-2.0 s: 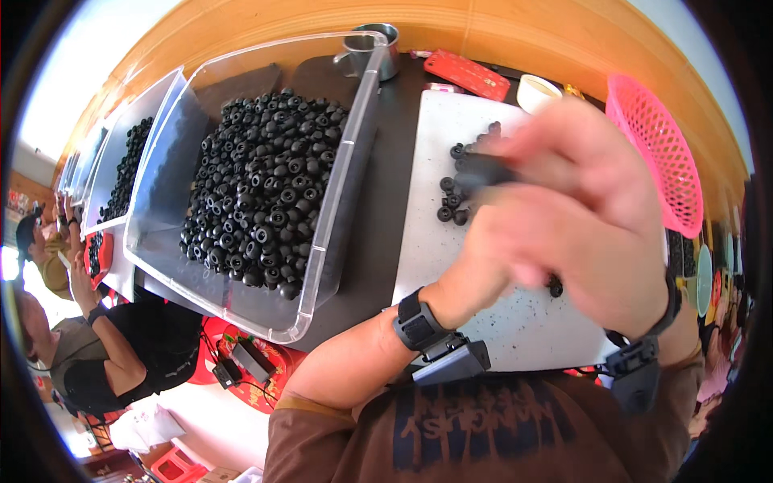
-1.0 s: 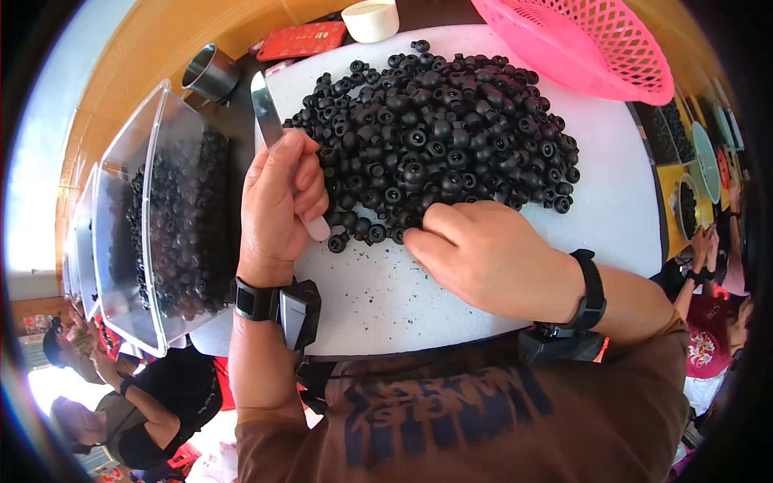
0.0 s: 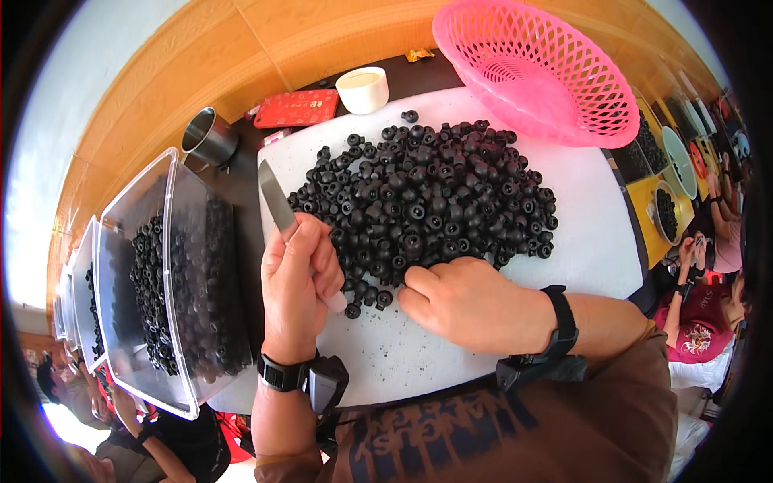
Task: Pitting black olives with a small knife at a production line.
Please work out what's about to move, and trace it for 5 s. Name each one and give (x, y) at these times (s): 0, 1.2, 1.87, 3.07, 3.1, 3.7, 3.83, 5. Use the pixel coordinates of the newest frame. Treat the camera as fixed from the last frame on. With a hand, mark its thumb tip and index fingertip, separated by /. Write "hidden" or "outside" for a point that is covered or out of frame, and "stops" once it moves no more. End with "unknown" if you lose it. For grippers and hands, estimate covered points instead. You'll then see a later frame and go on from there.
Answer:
small knife with pale pink handle: (296, 235) (361, 266) (378, 291) (435, 313) (435, 313) (447, 323) (451, 329) (371, 235)
black olive: hidden (426, 257) (436, 276) (445, 281) (445, 281) (451, 293) (456, 301) (407, 274)
left hand: (306, 220)/(322, 232) (390, 287)/(391, 265) (419, 294)/(408, 274) (419, 295)/(416, 270) (419, 296)/(417, 271) (421, 305)/(422, 276) (417, 300)/(420, 275) (386, 239)/(401, 263)
right hand: (429, 312)/(431, 304) (452, 260)/(442, 233) (449, 286)/(427, 263) (464, 305)/(447, 264) (463, 305)/(446, 264) (466, 310)/(448, 275) (469, 322)/(452, 290) (412, 287)/(406, 258)

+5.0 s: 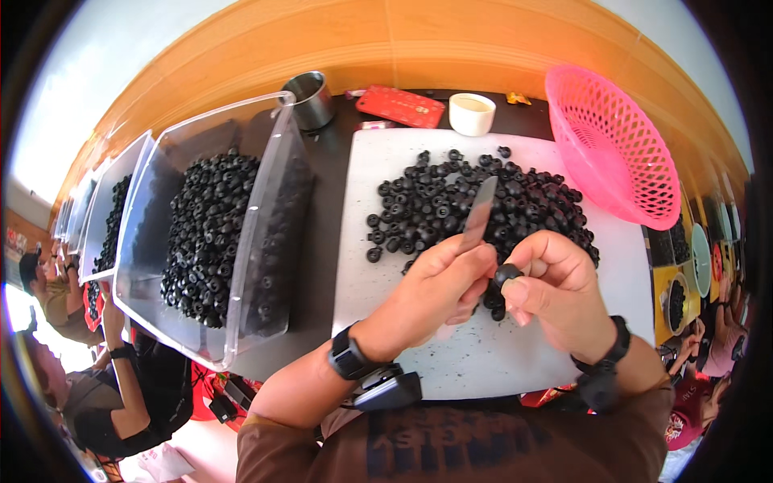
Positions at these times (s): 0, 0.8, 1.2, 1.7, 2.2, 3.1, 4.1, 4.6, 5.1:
small knife with pale pink handle: (471, 239) (417, 215) (420, 217) (507, 296) (508, 315) (510, 321) (511, 321) (486, 272) (485, 255)
black olive: hidden (466, 306) (466, 305) (528, 274) (525, 287) (520, 296) (522, 300) (530, 317) (515, 291)
left hand: (483, 246)/(488, 270) (436, 200)/(443, 217) (444, 210)/(449, 224) (487, 287)/(486, 279) (494, 300)/(494, 289) (489, 309)/(492, 293) (493, 305)/(497, 288) (493, 281)/(495, 267) (505, 265)/(496, 289)
right hand: (511, 288)/(508, 265) (480, 307)/(481, 297) (479, 320)/(476, 304) (526, 292)/(528, 253) (524, 312)/(521, 272) (521, 317)/(521, 285) (526, 319)/(523, 290) (526, 336)/(530, 307) (515, 310)/(518, 283)

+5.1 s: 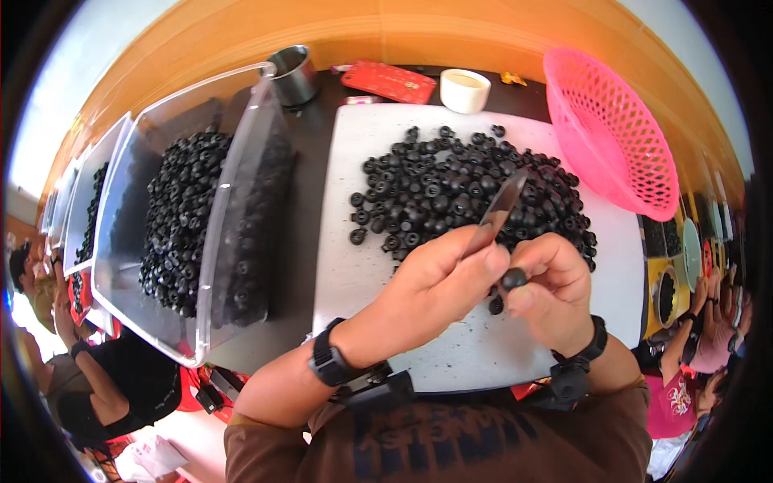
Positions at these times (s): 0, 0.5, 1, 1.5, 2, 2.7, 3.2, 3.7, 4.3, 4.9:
small knife with pale pink handle: (481, 239) (473, 183) (371, 176) (391, 186) (448, 244) (443, 242) (488, 292) (491, 298) (493, 294) (468, 236)
black olive: (513, 279) (172, 233) hidden hidden hidden hidden hidden hidden hidden hidden
black olive: hidden hidden hidden hidden (501, 274) (508, 269) (511, 268) (509, 270) (509, 271) (522, 284)
left hand: (504, 251)/(492, 276) (465, 229)/(474, 218) (387, 158)/(402, 178) (414, 177)/(418, 192) (480, 266)/(470, 250) (480, 264)/(472, 258) (476, 278)/(484, 256) (479, 282)/(488, 252) (482, 277)/(489, 253) (461, 240)/(463, 227)
right hand: (513, 299)/(517, 270) (189, 236)/(191, 201) (453, 288)/(451, 274) (458, 299)/(446, 278) (514, 285)/(503, 253) (516, 284)/(510, 257) (522, 285)/(516, 255) (514, 293)/(508, 256) (520, 301)/(514, 259) (530, 305)/(524, 270)

